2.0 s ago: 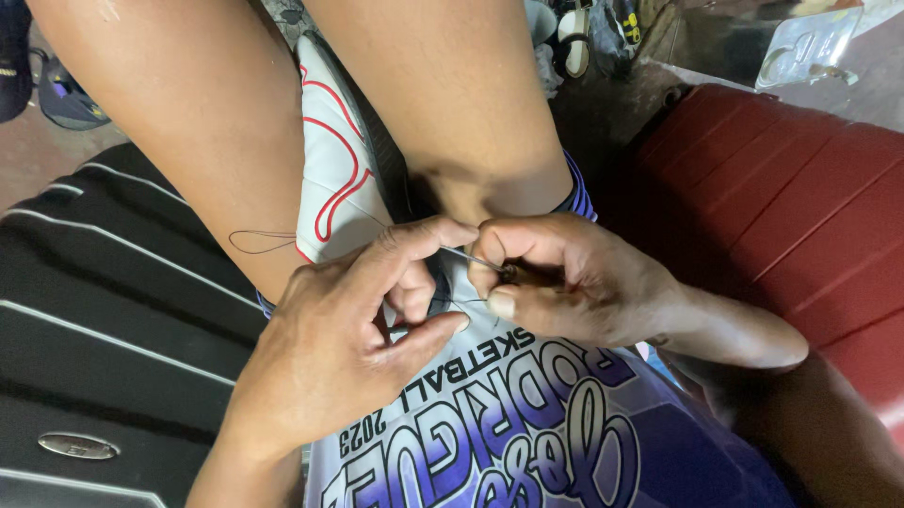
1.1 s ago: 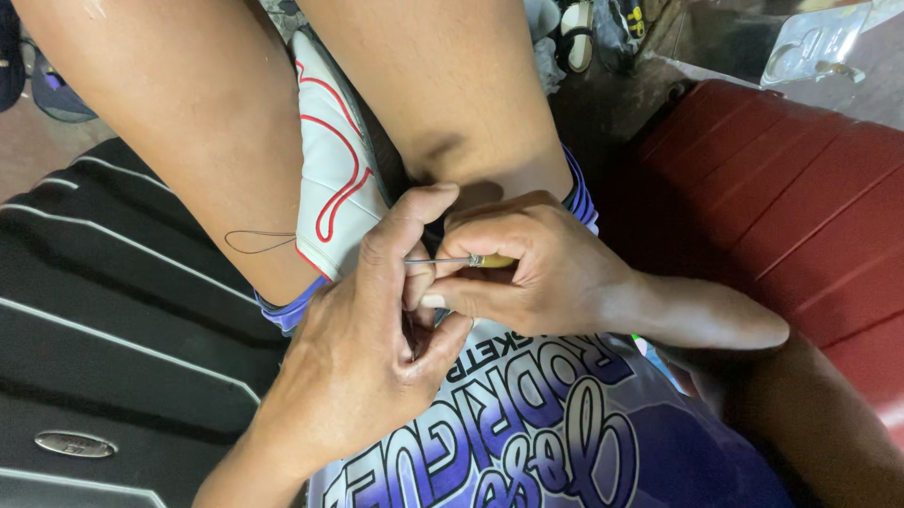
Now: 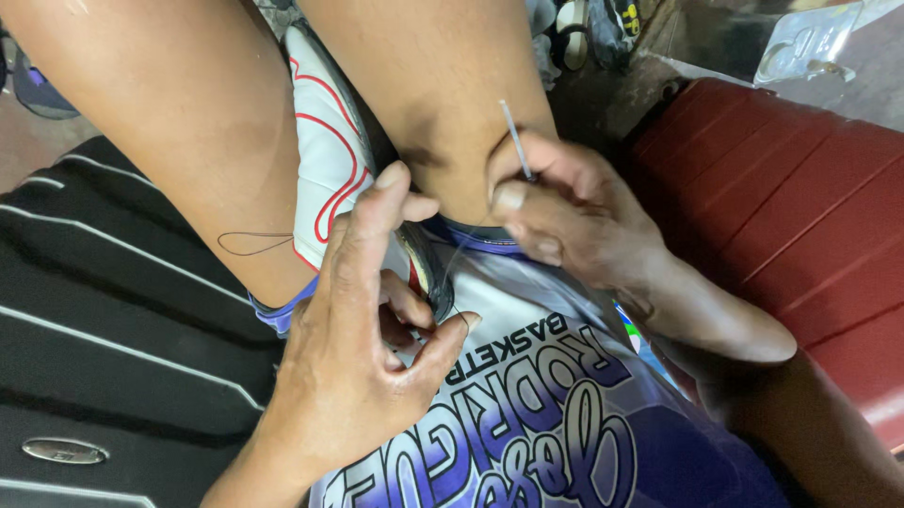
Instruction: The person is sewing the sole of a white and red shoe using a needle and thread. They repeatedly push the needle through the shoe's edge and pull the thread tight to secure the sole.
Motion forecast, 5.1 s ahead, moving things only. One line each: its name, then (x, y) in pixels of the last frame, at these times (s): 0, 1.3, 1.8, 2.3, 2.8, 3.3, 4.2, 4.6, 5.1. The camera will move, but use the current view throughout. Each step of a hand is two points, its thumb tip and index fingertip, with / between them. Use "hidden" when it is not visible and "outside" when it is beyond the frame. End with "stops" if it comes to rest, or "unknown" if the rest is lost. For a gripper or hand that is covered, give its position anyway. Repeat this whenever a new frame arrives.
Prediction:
white and red shoe: (336, 172) (374, 181) (328, 157) (328, 154) (545, 199) (601, 212) (320, 156) stops
sewing awl with wooden handle: (530, 176) (517, 232) (508, 226) (507, 227) (676, 296) (649, 267) (571, 189) (543, 217) (595, 191)
black thread: (455, 268) (318, 247) (427, 171) (266, 252) hidden hidden (445, 172) (463, 195) (538, 220)
left hand: (462, 328)/(383, 167) (409, 270)/(410, 250) (391, 260)/(366, 284) (212, 271)/(211, 306) (554, 303)/(550, 304) (580, 308)/(576, 309) (397, 265)/(416, 246) (378, 259)/(380, 264) (386, 272)/(403, 259)
right hand: (503, 202)/(502, 202) (457, 289)/(454, 199) (458, 295)/(452, 195) (454, 289)/(450, 194) (621, 329)/(634, 265) (647, 370)/(678, 265) (544, 198)/(505, 138) (516, 246)/(521, 236) (587, 207)/(571, 214)

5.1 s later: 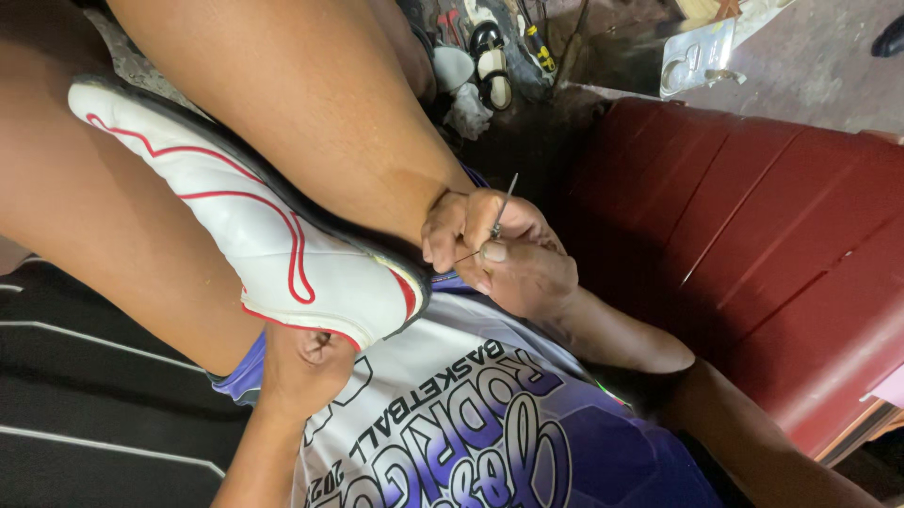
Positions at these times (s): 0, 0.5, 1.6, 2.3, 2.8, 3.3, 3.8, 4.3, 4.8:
white and red shoe: (261, 233) (272, 245) (267, 219) (197, 180) (241, 181) (255, 177) (299, 228) (305, 252) (310, 254)
sewing awl with wooden handle: (496, 231) (463, 236) (444, 255) (484, 230) (404, 368) (415, 341) (452, 298) (438, 292) (439, 296)
black thread: (455, 264) (427, 280) hidden (289, 329) (289, 329) (289, 329) hidden hidden hidden
left hand: (344, 324)/(356, 310) (370, 334)/(375, 300) (357, 290)/(344, 258) (213, 334)/(196, 210) (251, 328)/(239, 204) (292, 314)/(274, 203) (383, 330)/(354, 275) (405, 369)/(366, 289) (402, 371)/(382, 329)
right hand: (491, 247)/(481, 254) (449, 250)/(462, 262) (437, 259)/(442, 272) (493, 233)/(453, 223) (387, 374)/(341, 372) (437, 338)/(374, 322) (440, 306)/(414, 304) (441, 296)/(414, 296) (420, 309)/(413, 306)

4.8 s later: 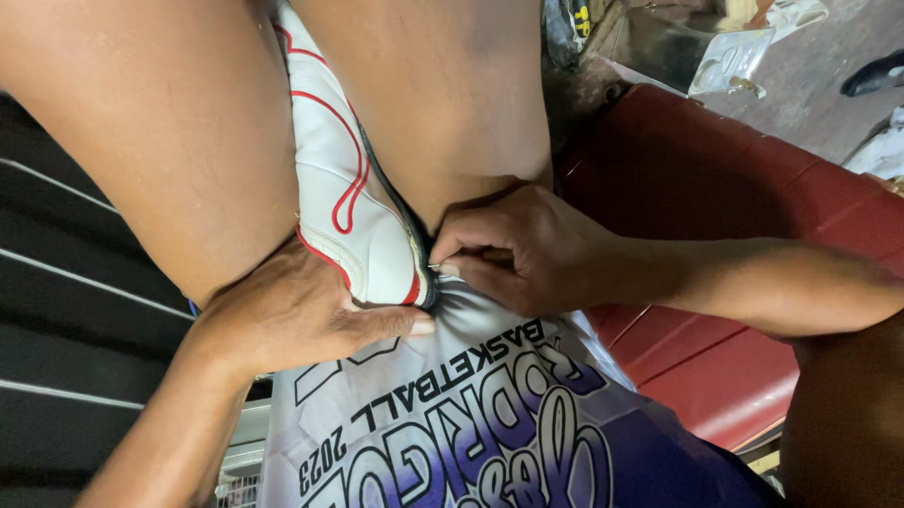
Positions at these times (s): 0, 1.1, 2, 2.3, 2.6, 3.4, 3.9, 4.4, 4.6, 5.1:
white and red shoe: (343, 176) (437, 134) (359, 157) (346, 162) (340, 167) (321, 155) (328, 157) (318, 147) (314, 148) (337, 136)
sewing awl with wooden handle: (480, 260) (612, 210) (514, 219) (522, 237) (501, 255) hidden hidden (509, 222) (560, 192) (526, 225)
black thread: hidden (263, 222) (467, 179) (458, 185) (449, 197) (438, 192) (438, 221) (463, 233) (483, 221) (508, 238)
left hand: (423, 333)/(403, 282) (222, 321)/(236, 292) (367, 249)/(381, 253) (377, 257)/(398, 270) (372, 267)/(387, 276) (370, 259)/(377, 263) (383, 273)/(389, 268) (364, 268)/(373, 262) (345, 273)/(348, 267) (491, 275)/(480, 241)
right hand: (455, 269)/(448, 264) (589, 229)/(583, 215) (507, 230)/(491, 223) (494, 253)/(483, 243) (490, 262)/(486, 249) (475, 263)/(473, 248) (469, 275)/(471, 250) (477, 244)/(536, 219) (523, 210)/(593, 196) (514, 260)/(574, 237)

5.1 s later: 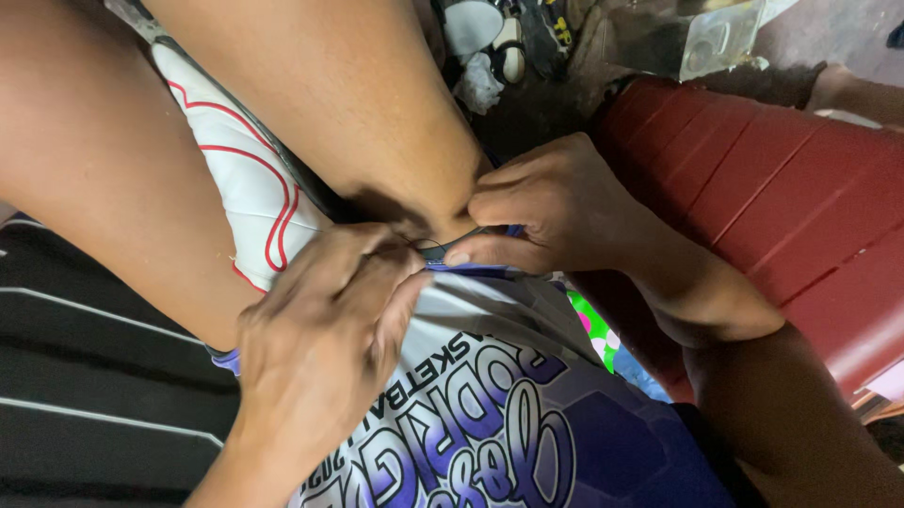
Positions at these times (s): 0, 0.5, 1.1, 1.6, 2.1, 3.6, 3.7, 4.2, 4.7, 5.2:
white and red shoe: (261, 190) (261, 190) (261, 190) (261, 190) (261, 190) (280, 182) (278, 185) (276, 185) (282, 192) (282, 196)
sewing awl with wooden handle: (467, 225) (433, 266) (474, 243) (437, 245) (504, 205) (439, 244) (441, 246) (434, 238) (506, 245) (444, 239)
black thread: (431, 244) (400, 276) (409, 284) (400, 264) (385, 196) (385, 186) (259, 288) (217, 297) (231, 301) (231, 294)
left hand: (420, 281)/(398, 252) (359, 265)/(355, 227) (409, 309)/(416, 201) (417, 312)/(380, 135) (423, 307)/(345, 123) (304, 305)/(266, 351) (243, 328)/(222, 375) (313, 307)/(292, 278) (331, 290)/(328, 298) (224, 327)/(218, 384)
right hand: (452, 261)/(512, 228) (427, 265)/(410, 250) (439, 283)/(442, 269) (421, 278)/(430, 261) (514, 194)/(501, 165) (389, 301)/(371, 222) (393, 301)/(376, 226) (388, 303)/(373, 210) (477, 272)/(445, 188) (426, 252)/(423, 239)

